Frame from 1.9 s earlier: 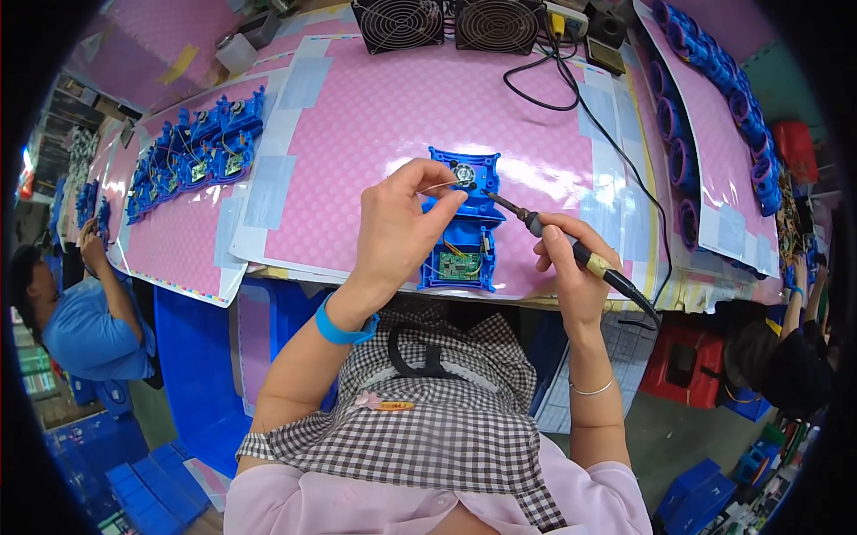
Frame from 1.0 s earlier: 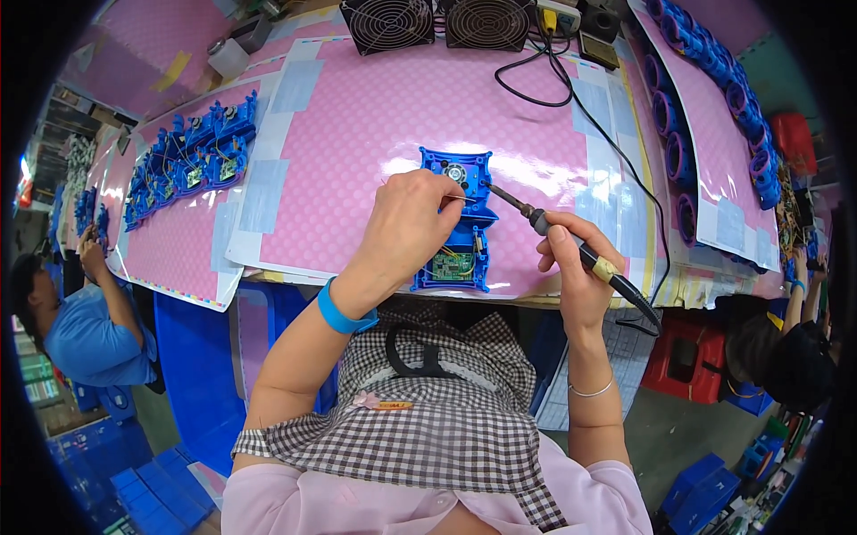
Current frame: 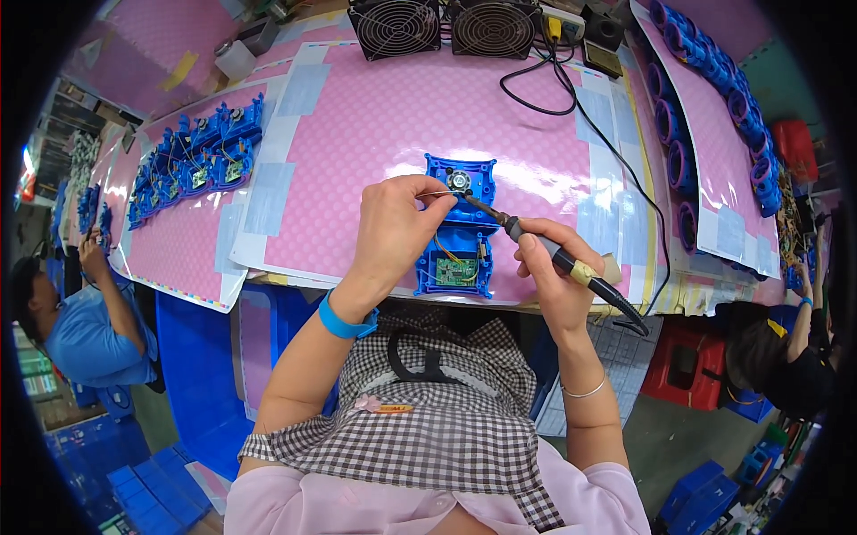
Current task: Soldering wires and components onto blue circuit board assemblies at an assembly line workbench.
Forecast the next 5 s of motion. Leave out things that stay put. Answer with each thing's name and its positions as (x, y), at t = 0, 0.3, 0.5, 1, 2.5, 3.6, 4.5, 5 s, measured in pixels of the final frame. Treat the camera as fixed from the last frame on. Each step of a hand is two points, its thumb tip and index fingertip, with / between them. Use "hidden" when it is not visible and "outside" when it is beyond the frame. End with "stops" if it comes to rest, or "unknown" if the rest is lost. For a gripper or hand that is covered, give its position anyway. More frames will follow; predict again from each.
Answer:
soldering iron: (542, 245) (539, 243) (552, 249) (576, 254) (765, 271) (575, 154) (565, 250) (539, 247)
blue casing half with speaker: hidden hidden hidden hidden (784, 247) (521, 144) (463, 188) (463, 188)
blue casing half with circuit board and wires: hidden hidden hidden hidden (766, 245) (423, 255) (446, 267) (446, 267)
left hand: (449, 199)/(441, 188) (450, 199)/(441, 190) (451, 198)/(443, 190) (424, 196)/(418, 188) (246, 171)/(252, 164) (402, 260)/(381, 269) (408, 206)/(410, 194) (433, 201)/(431, 187)
right hand: (524, 238)/(522, 220) (519, 236)/(519, 219) (536, 241)/(535, 223) (525, 285)/(545, 257) (763, 256)/(772, 260) (528, 148)/(554, 145) (557, 249)/(551, 232) (527, 243)/(524, 223)

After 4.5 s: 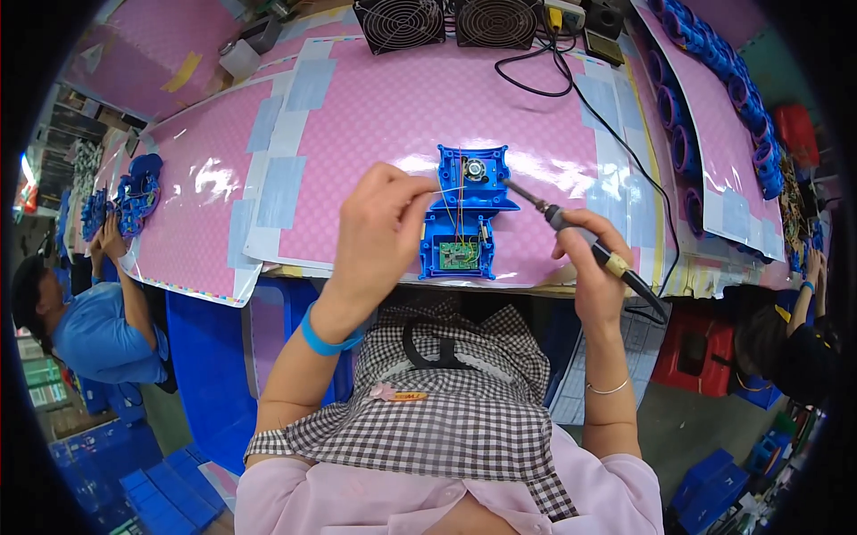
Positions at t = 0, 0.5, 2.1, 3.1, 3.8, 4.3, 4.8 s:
soldering iron: (576, 233) (551, 230) (576, 223) (569, 230) (576, 234) (585, 233) (553, 233)
left hand: (423, 192)/(424, 181) (446, 187)/(444, 174) (451, 182)/(438, 176) (477, 198)/(476, 189) (478, 196)/(476, 190) (479, 196)/(476, 186) (461, 190)/(456, 181)
right hand: (568, 231)/(562, 216) (539, 227)/(535, 208) (562, 220)/(561, 204) (558, 225)/(557, 211) (560, 231)/(560, 217) (571, 229)/(571, 213) (537, 227)/(535, 212)

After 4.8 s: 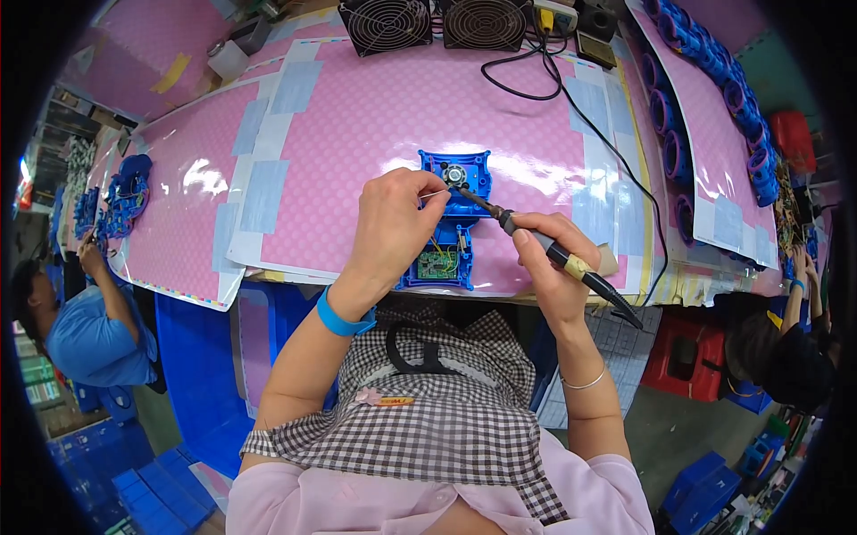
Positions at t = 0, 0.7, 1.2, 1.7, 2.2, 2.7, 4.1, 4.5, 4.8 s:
soldering iron: (536, 239) (553, 236) (729, 256) (705, 225) (680, 197) (509, 225) (542, 224) (552, 256) (545, 249)
blue casing half with speaker: (455, 181) (455, 181) (455, 181) (389, 153) (165, 168) (156, 166) stops
blue casing half with circuit board and wires: (439, 258) (439, 258) (439, 258) (280, 194) (196, 162) (151, 199) stops
blue casing half with speaker: hidden hidden (784, 182) (762, 150) (655, 140) (451, 215) (471, 177) stops
blue casing half with circuit board and wires: hidden hidden (782, 192) (762, 160) (651, 162) (436, 245) (450, 251) stops
left hand: (442, 195)/(437, 185) (440, 196)/(435, 186) (427, 206)/(415, 205) (373, 198)/(361, 195) (201, 141)/(197, 152) (177, 192)/(173, 187) (412, 231)/(389, 241) (413, 191)/(426, 175) (436, 189)/(440, 175)
right hand: (519, 233)/(518, 218) (543, 232)/(541, 215) (733, 217)/(725, 203) (738, 145)/(760, 153) (650, 188)/(679, 181) (480, 258)/(493, 236) (520, 235)/(526, 235) (541, 250)/(537, 233) (533, 240)/(530, 223)

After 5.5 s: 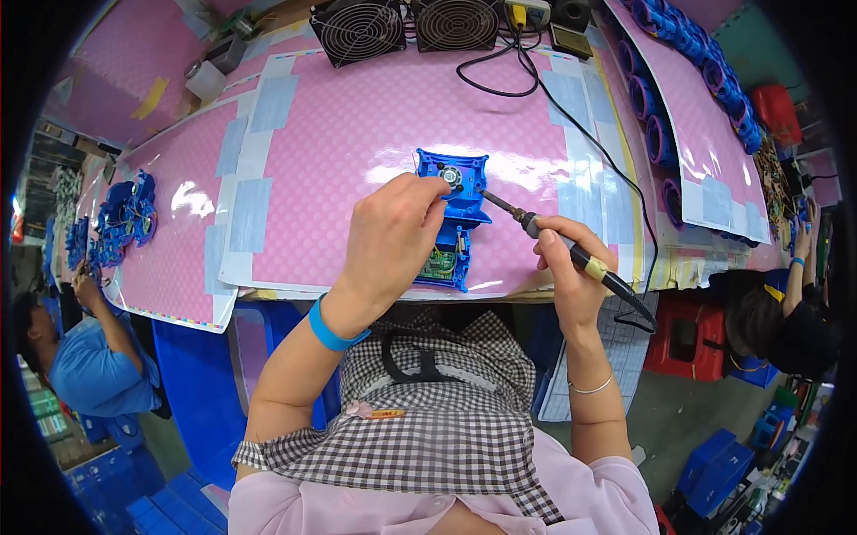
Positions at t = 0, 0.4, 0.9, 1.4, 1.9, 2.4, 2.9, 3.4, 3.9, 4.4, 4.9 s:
soldering iron: (556, 241) (547, 243) (547, 242) (554, 238) (552, 244) (556, 240) (555, 243) (548, 246) (565, 246) (579, 254) (553, 248)
left hand: (440, 202)/(442, 189) (448, 200)/(451, 187) (456, 196)/(457, 188) (426, 188)/(414, 186) (446, 197)/(443, 189) (452, 206)/(452, 195) (452, 206)/(452, 200) (452, 204)/(451, 199) (453, 203)/(452, 198) (454, 204)/(453, 197) (442, 194)/(437, 182)
right hand: (544, 233)/(540, 220) (535, 235)/(528, 220) (532, 235)/(528, 222) (544, 233)/(538, 222) (538, 236)/(534, 223) (545, 235)/(540, 220) (544, 237)/(540, 222) (536, 240)/(531, 227) (555, 241)/(551, 225) (571, 250)/(567, 233) (541, 243)/(536, 225)

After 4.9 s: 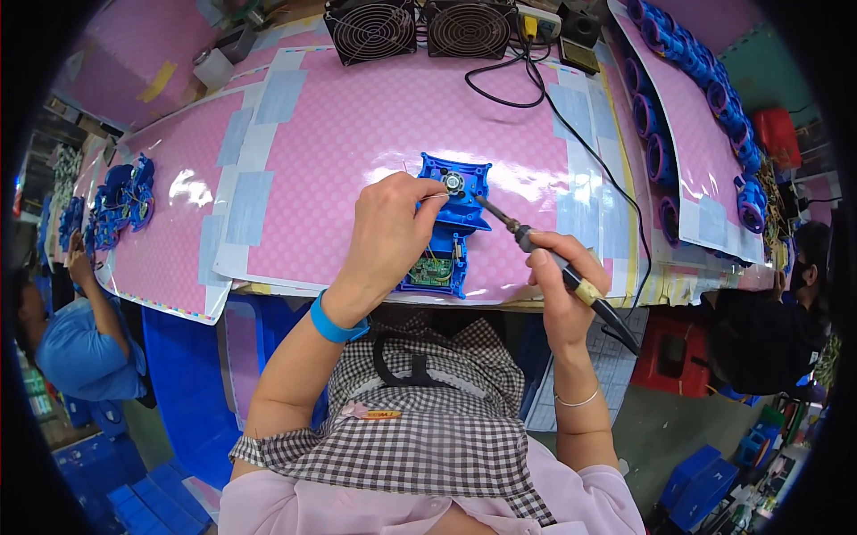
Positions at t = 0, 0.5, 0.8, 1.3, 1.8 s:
soldering iron: (549, 258) (527, 251) (535, 253) (530, 251) (559, 253)
right hand: (538, 253)/(534, 235) (513, 243)/(510, 227) (521, 245)/(518, 228) (518, 242)/(514, 227) (548, 245)/(543, 228)

